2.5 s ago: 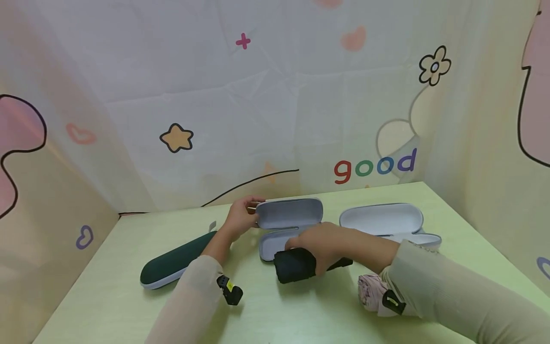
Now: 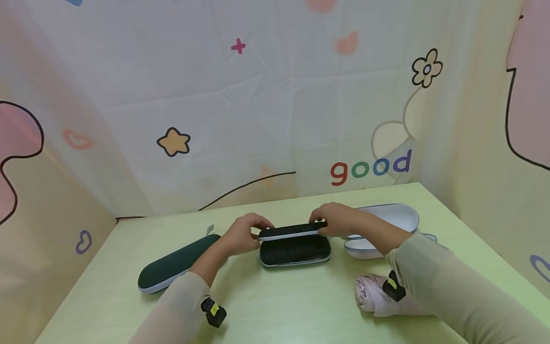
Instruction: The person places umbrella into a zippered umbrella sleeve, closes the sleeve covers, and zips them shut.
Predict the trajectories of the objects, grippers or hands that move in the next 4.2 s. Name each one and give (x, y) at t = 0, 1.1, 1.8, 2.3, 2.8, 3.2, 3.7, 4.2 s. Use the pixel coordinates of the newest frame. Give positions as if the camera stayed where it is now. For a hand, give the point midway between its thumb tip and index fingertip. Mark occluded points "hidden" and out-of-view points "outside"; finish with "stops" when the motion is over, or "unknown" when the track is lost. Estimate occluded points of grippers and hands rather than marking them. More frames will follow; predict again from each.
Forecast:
black zippered umbrella case: (294, 241) (295, 249) (295, 250) (280, 250) (281, 251) (280, 240) (284, 225) (279, 224)
left hand: (269, 231) (281, 240) (279, 242) (270, 227) (272, 208) (269, 207) (277, 225) (273, 225)
right hand: (315, 224) (321, 237) (320, 226) (300, 233) (292, 245) (290, 237) (295, 225) (302, 226)

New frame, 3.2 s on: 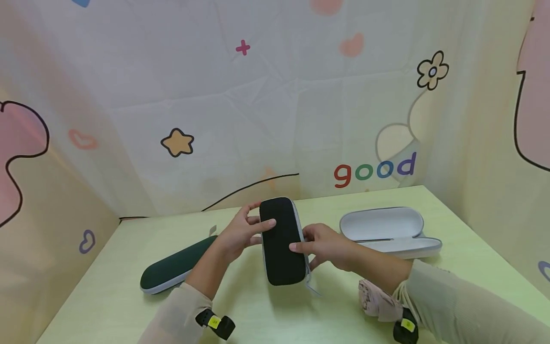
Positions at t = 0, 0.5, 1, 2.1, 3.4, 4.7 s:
black zippered umbrella case: (283, 242) (287, 227) (283, 226) (289, 239) (288, 244) (290, 251)
left hand: (272, 209) (280, 227) (276, 226) (282, 235) (274, 240) (268, 238)
right hand: (293, 239) (298, 227) (306, 228) (319, 229) (328, 226) (328, 227)

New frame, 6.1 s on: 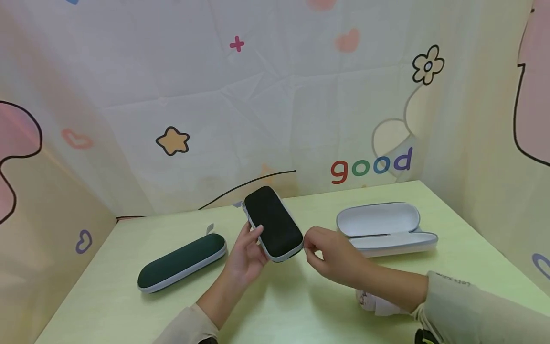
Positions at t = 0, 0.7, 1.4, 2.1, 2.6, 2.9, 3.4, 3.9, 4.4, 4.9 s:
black zippered umbrella case: (273, 224) (275, 230) (280, 236) (289, 246) (292, 253) (292, 260) (291, 272) (287, 243) (280, 239) (281, 245)
left hand: (263, 216) (268, 226) (274, 230) (281, 236) (285, 241) (287, 245) (287, 256) (268, 244) (256, 231) (258, 236)
right hand: (308, 246) (312, 251) (310, 239) (314, 228) (317, 223) (319, 220) (320, 224) (329, 220) (328, 228) (328, 227)

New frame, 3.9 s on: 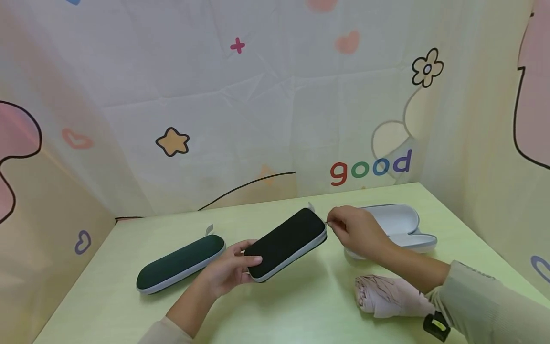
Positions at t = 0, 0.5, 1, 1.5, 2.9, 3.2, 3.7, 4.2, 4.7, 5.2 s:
black zippered umbrella case: (286, 245) (280, 240) (281, 247) (285, 268) (280, 254) (282, 251) stops
left hand: (267, 246) (255, 232) (257, 237) (262, 247) (260, 240) (262, 238) (264, 237) (272, 232) (302, 228) (333, 220)
right hand: (328, 222) (328, 229) (328, 229) (322, 237) (361, 255) (372, 259) (392, 265) (397, 276) (397, 280) (388, 287)

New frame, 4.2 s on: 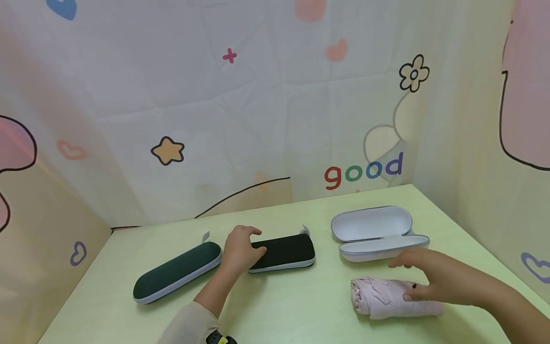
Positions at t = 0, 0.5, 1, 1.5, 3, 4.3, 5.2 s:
pink folded umbrella: (396, 298) (396, 298) (396, 298) (396, 297) (405, 270) (386, 253) (388, 260)
pale pink zippered umbrella case: (378, 234) (378, 234) (378, 234) (378, 234) (379, 235) (382, 238) (386, 246)
left hand: (267, 237) (298, 232) (328, 223) (338, 214) (339, 218) (341, 218) (352, 239)
right hand: (391, 276) (392, 280) (383, 288) (379, 285) (391, 264) (370, 247) (398, 225)

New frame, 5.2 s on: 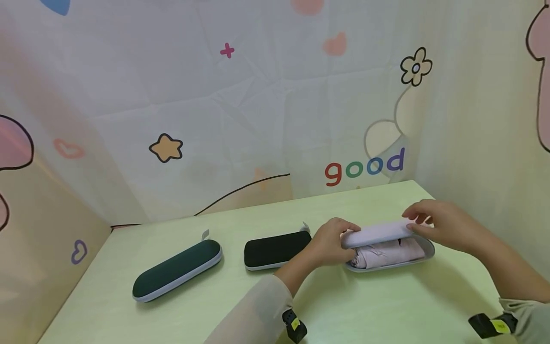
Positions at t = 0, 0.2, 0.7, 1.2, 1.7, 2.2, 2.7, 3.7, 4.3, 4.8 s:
pale pink zippered umbrella case: (387, 244) (388, 247) (386, 250) (386, 252) (393, 252) (382, 260) (375, 268) (364, 239) (366, 225) (351, 224)
left hand: (353, 237) (359, 241) (362, 241) (362, 244) (365, 245) (352, 236) (349, 226) (348, 219) (347, 232) (334, 230)
right hand: (400, 222) (399, 227) (401, 242) (403, 243) (408, 233) (394, 233) (374, 251) (370, 226) (374, 219) (368, 225)

